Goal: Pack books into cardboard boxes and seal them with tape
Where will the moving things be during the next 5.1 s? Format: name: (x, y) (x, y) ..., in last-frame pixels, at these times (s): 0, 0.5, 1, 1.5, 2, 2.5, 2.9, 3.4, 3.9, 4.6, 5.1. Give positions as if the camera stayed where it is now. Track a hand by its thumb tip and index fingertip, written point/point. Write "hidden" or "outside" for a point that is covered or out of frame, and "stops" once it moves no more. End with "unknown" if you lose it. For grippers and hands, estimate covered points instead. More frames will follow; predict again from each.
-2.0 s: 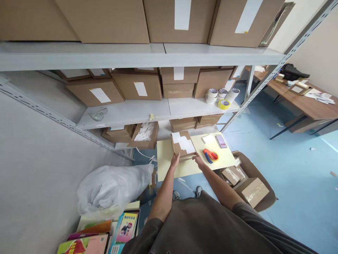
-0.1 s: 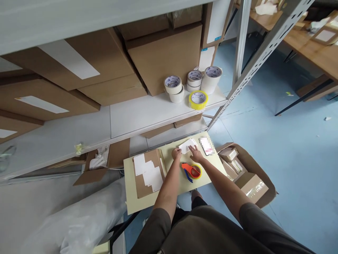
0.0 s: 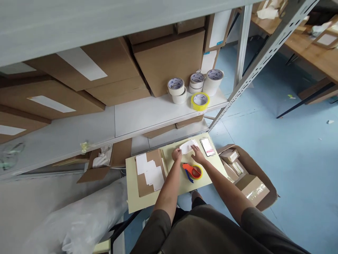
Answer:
strip of white labels: (187, 147) (187, 148) (194, 142) (198, 145) (197, 146) (200, 142) (193, 145) (188, 149) stops
single white label: hidden hidden hidden hidden hidden hidden (183, 153) (132, 178) (125, 182) (145, 184) (161, 175)
left hand: (182, 149)/(182, 150) (182, 152)/(181, 154) (194, 154)/(194, 148) (198, 155)/(194, 155) (199, 158)/(195, 155) (194, 149)/(192, 148) (188, 158)/(188, 155) (135, 187)/(139, 178) (126, 193)/(133, 180) (138, 191)/(145, 183) (159, 184)/(162, 184)
right hand: (192, 156)/(190, 146) (193, 147)/(196, 150) (199, 153)/(195, 149) (214, 146)/(210, 148) (214, 148)/(211, 149) (220, 147)/(215, 147) (203, 155)/(200, 152) (151, 183)/(152, 176) (138, 194)/(142, 189) (143, 195)/(147, 192) (159, 187)/(164, 184)

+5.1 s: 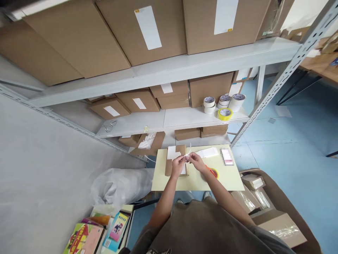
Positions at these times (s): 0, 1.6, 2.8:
single white label: (189, 152) (128, 169) (174, 166)
left hand: (186, 156)/(187, 160) (127, 171)/(132, 170) (168, 168)/(169, 171)
right hand: (187, 157)/(189, 159) (141, 151)/(143, 152) (175, 172)/(179, 166)

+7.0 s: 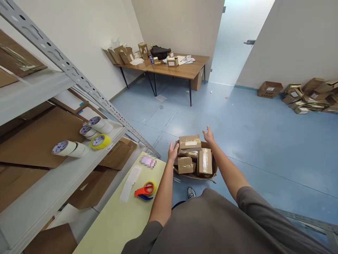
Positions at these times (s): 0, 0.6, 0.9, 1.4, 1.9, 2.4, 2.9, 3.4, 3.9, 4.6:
orange and blue tape dispenser: (145, 191) (145, 191) (145, 191) (145, 191) (148, 190) (149, 188) (106, 222) outside outside (66, 251)
right hand: (203, 129)/(206, 126) (172, 141)/(172, 135) (140, 169)/(139, 162) (121, 202)/(120, 192) (148, 197)/(149, 191) (151, 193)/(151, 189) (110, 231)/(114, 218) outside outside outside/(74, 246)

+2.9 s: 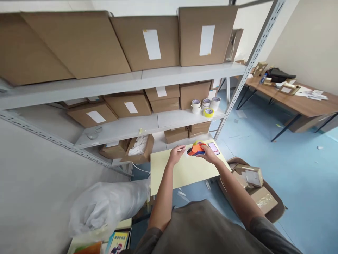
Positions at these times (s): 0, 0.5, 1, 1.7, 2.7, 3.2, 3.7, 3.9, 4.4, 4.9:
orange and blue tape dispenser: (196, 149) (185, 148) (179, 151) (183, 142) (184, 116) (187, 117) stops
left hand: (186, 148)/(186, 146) (181, 151)/(182, 150) (171, 150)/(175, 152) (164, 153)/(161, 143) (173, 139)/(170, 133) (174, 139)/(172, 134) (157, 164)/(152, 158) (147, 184)/(141, 178) outside outside
right hand: (196, 155)/(200, 151) (186, 154)/(190, 153) (179, 158)/(183, 154) (180, 148)/(184, 144) (185, 120)/(184, 117) (189, 127)/(187, 119) (174, 143)/(171, 138) (163, 156)/(159, 151) (118, 237)/(108, 232) outside

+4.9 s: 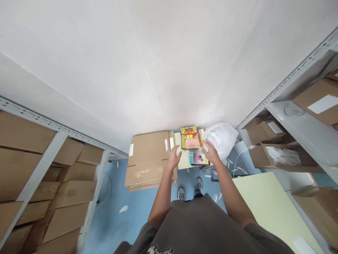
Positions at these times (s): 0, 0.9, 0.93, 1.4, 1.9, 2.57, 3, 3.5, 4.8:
yellow-green picture book: (190, 136) (189, 135) (189, 135) (188, 137) (183, 130) (191, 120) (235, 142) (337, 230) outside
small pink booklet: (192, 144) (191, 143) (190, 143) (190, 145) (185, 152) stops
left hand: (180, 151)/(180, 145) (185, 142)/(184, 142) (185, 142)/(184, 142) (184, 143)/(182, 142) (177, 137)/(176, 135) (181, 129)/(180, 124) (220, 145)/(220, 139) (300, 212)/(294, 201) outside
right hand: (202, 148)/(202, 140) (193, 144)/(193, 139) stops

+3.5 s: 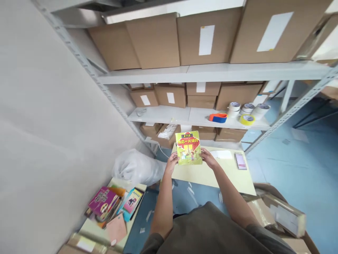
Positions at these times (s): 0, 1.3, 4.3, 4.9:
yellow-green picture book: (189, 147) (198, 137) (176, 150) (176, 150)
left hand: (179, 158)/(178, 153) (190, 141)/(190, 135) (171, 158)/(171, 154) (192, 140)/(191, 135)
right hand: (199, 154)/(197, 150) (203, 143)/(205, 139) (186, 151)/(187, 148) (212, 142)/(212, 136)

